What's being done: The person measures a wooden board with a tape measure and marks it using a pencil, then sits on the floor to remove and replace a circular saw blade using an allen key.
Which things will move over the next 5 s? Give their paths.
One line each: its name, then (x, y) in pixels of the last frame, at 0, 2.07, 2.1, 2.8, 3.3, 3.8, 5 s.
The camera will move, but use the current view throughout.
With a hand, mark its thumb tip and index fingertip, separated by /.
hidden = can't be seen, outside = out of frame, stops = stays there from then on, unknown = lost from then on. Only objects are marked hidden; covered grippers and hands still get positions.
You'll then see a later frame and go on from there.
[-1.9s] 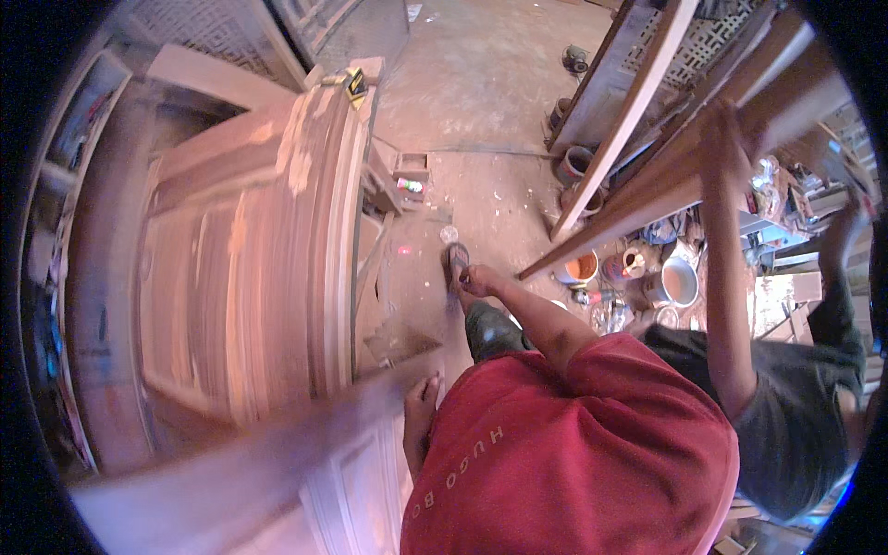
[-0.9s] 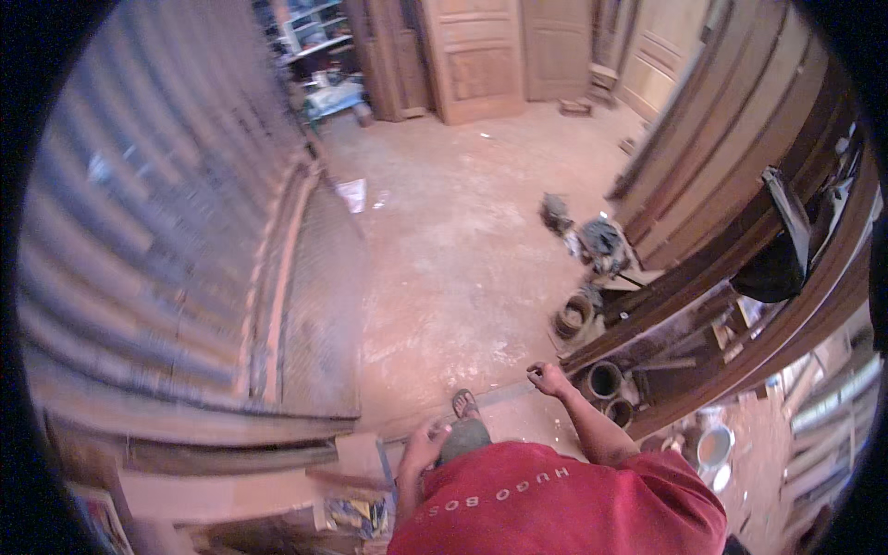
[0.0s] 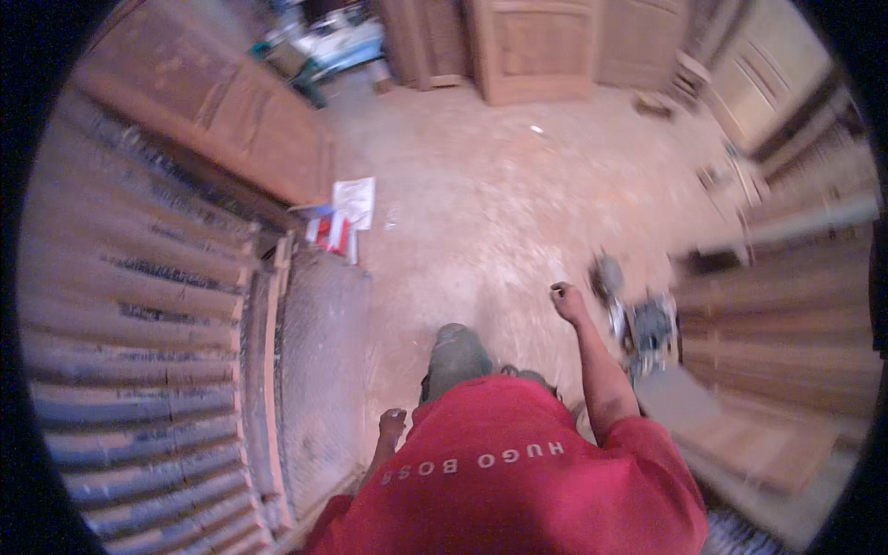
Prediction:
left hand: (407, 414)/(405, 414) (308, 72)/(306, 76) (310, 73)/(307, 77) (308, 66)/(306, 70) (306, 32)/(305, 34) (316, 35)/(316, 39) (318, 14)/(317, 17)
right hand: (552, 294)/(553, 289) (386, 52)/(390, 55) (383, 49)/(387, 52) (346, 20)/(348, 22) (363, 23)/(366, 26) outside/(366, 1) outside

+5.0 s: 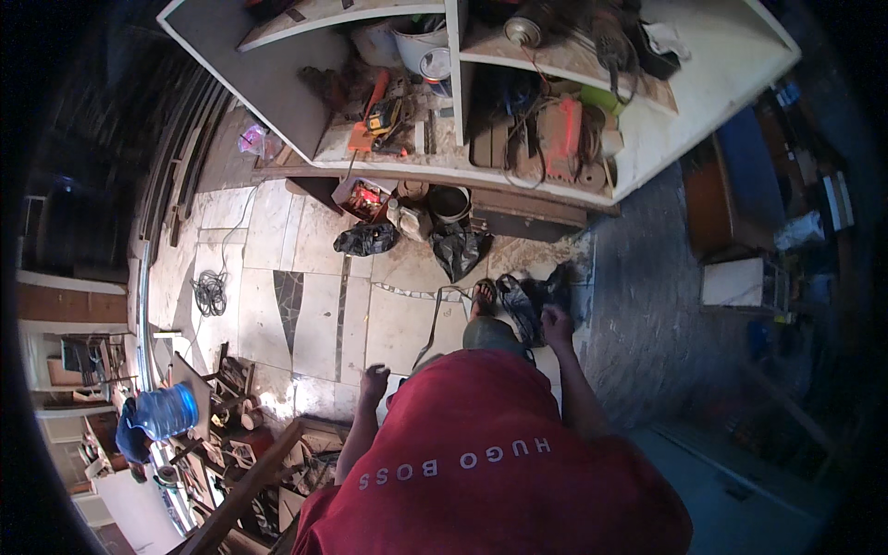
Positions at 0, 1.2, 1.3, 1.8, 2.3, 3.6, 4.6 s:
metal allen key: hidden hidden hidden hidden hidden (386, 184) outside
orange and black angle grinder: (608, 35) (610, 32) (611, 32) (610, 23) (594, 3) (599, 14) hidden
left hand: (388, 370)/(382, 366) (374, 314)/(370, 312) (378, 316)/(374, 314) (371, 312)/(366, 310) (361, 297)/(357, 294) (391, 348)/(381, 337) outside
right hand: (544, 312)/(546, 306) (618, 86)/(635, 78) (620, 88)/(638, 81) (594, 70)/(638, 53) (558, 51)/(568, 26) (438, 222)/(434, 230) outside

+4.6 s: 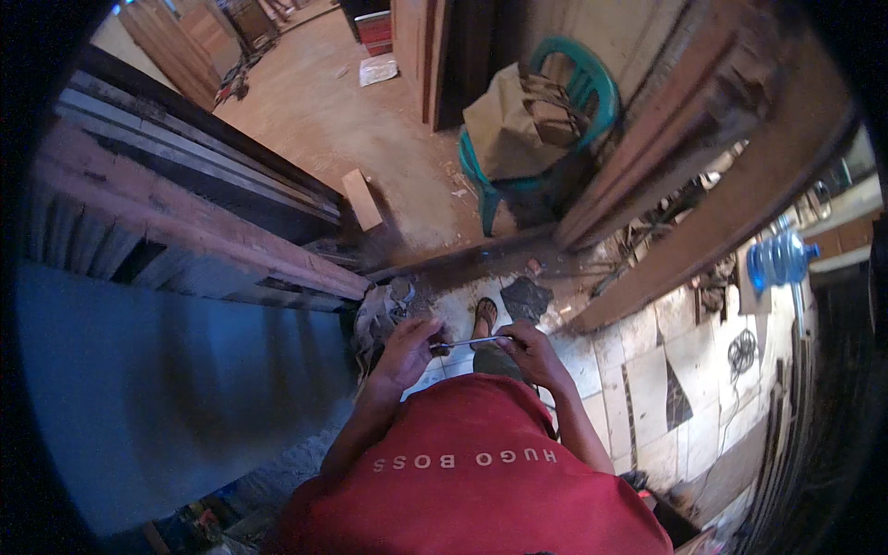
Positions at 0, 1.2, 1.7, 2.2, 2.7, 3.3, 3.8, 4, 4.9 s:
metal allen key: (472, 341) outside outside (298, 6) outside outside outside outside hidden
left hand: (434, 320)/(444, 326) outside outside (299, 3)/(300, 9) outside outside outside outside outside
right hand: (499, 343)/(499, 337) (350, 3)/(346, 12) outside/(330, 3) (296, 4)/(301, 8) outside outside outside outside outside

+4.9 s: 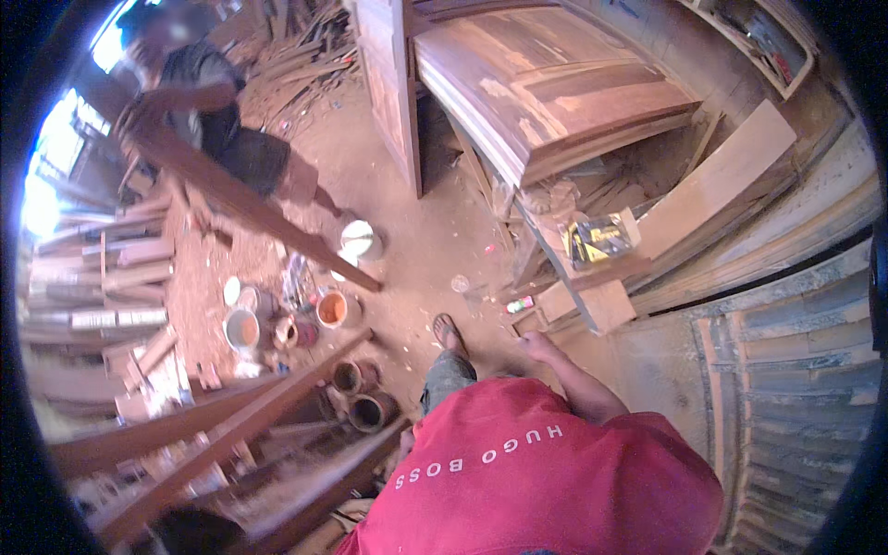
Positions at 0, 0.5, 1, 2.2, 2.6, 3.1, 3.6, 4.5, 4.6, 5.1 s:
metal allen key: hidden hidden hidden hidden (235, 99) hidden hidden (179, 134) (181, 137) (172, 125)
left hand: (415, 419)/(415, 427) (382, 207)/(380, 210) (371, 158)/(371, 164) (250, 167)/(252, 173) (235, 159)/(237, 164) (177, 177)/(179, 182) (167, 197)/(169, 199) (140, 182)/(140, 185) (141, 176)/(141, 178) (149, 150)/(150, 152)
right hand: (517, 338)/(524, 344) (506, 297)/(510, 305) (453, 175)/(456, 183) (303, 89)/(309, 90) (231, 100)/(234, 99) (229, 127)/(232, 126) (183, 146)/(186, 145) (177, 137)/(179, 137) (179, 140)/(181, 140) (171, 126)/(172, 127)

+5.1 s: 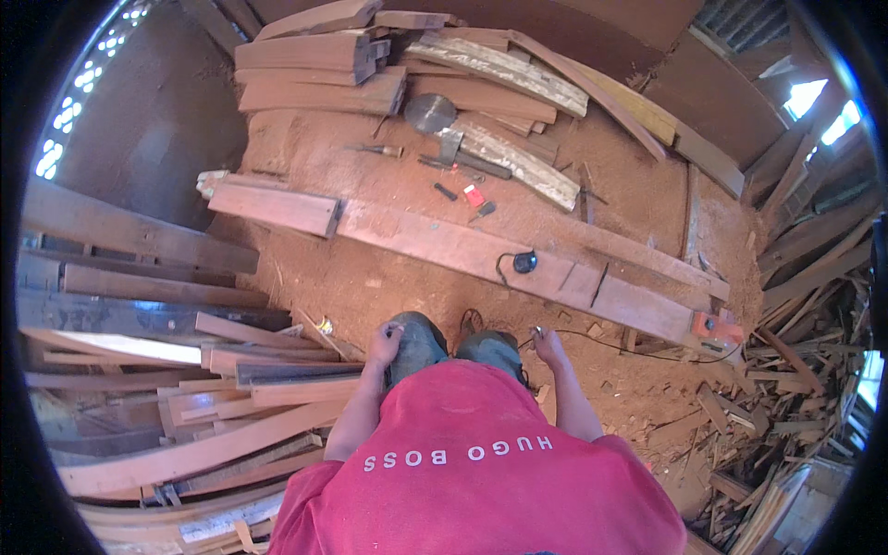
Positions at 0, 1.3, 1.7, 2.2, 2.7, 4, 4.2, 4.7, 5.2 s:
metal allen key: (536, 332) (485, 352) (543, 233) (548, 339) (539, 394) (492, 418) (500, 430) (496, 443) (487, 447)
circular saw blade: (430, 112) (450, 106) (543, 154) (585, 254) (595, 297) (471, 335) (478, 340) (474, 344) (469, 347)
left hand: (399, 329)/(399, 329) (435, 107)/(433, 106) (506, 145)/(518, 136) (536, 232)/(566, 223) (546, 271)/(579, 258) (502, 291)/(515, 294) (510, 295)/(523, 298) (509, 311)/(518, 313) (510, 333)/(520, 334)
right hand: (533, 333)/(533, 339) (484, 335)/(480, 343) (535, 211)/(583, 217) (552, 310)/(606, 338) (555, 357)/(594, 392) (496, 365)/(570, 377) (507, 374)/(575, 390) (507, 387)/(571, 405) (498, 391)/(555, 414)

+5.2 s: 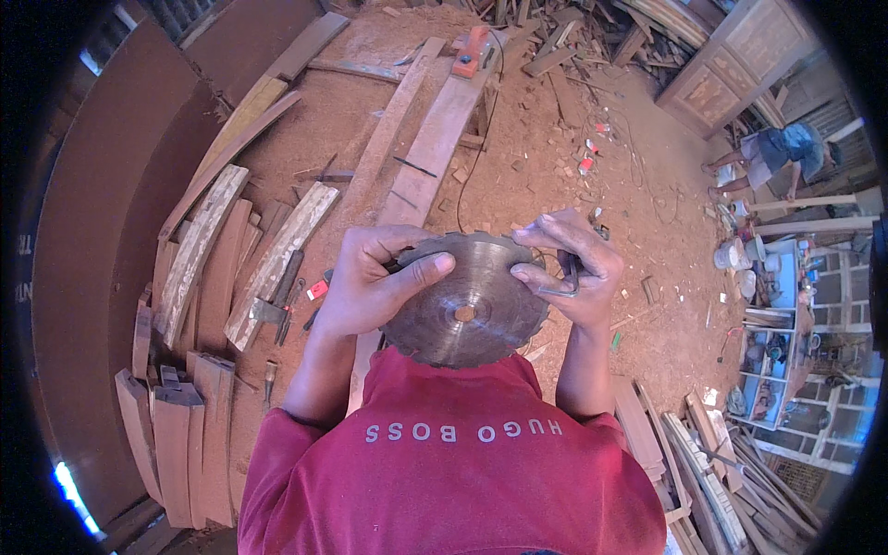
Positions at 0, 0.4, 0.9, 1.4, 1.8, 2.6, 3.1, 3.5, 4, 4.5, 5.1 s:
metal allen key: (568, 287) (576, 295) (569, 294) (535, 299) (490, 295) (686, 333) (749, 361) (765, 315) (766, 262) (727, 239) (660, 251)
circular saw blade: (463, 304) (467, 308) (460, 308) (443, 315) (434, 303) (662, 334) (735, 312) (755, 276) (752, 230) (713, 233) (643, 248)
left hand: (449, 262)/(451, 252) (454, 262)/(457, 253) (447, 263)/(450, 256) (438, 271)/(440, 265) (422, 261)/(426, 254) (664, 307)/(661, 303) (733, 272)/(729, 271) (751, 244)/(749, 245) (746, 206)/(744, 207) (703, 219)/(700, 221) (608, 210)/(602, 213)
right hand: (510, 275)/(535, 217) (516, 282)/(547, 225) (508, 280)/(535, 229) (484, 286)/(490, 242) (467, 275)/(480, 238) (678, 318)/(689, 299) (745, 338)/(760, 326) (762, 299)/(773, 294) (763, 249)/(767, 246) (723, 236)/(722, 231) (655, 244)/(652, 244)

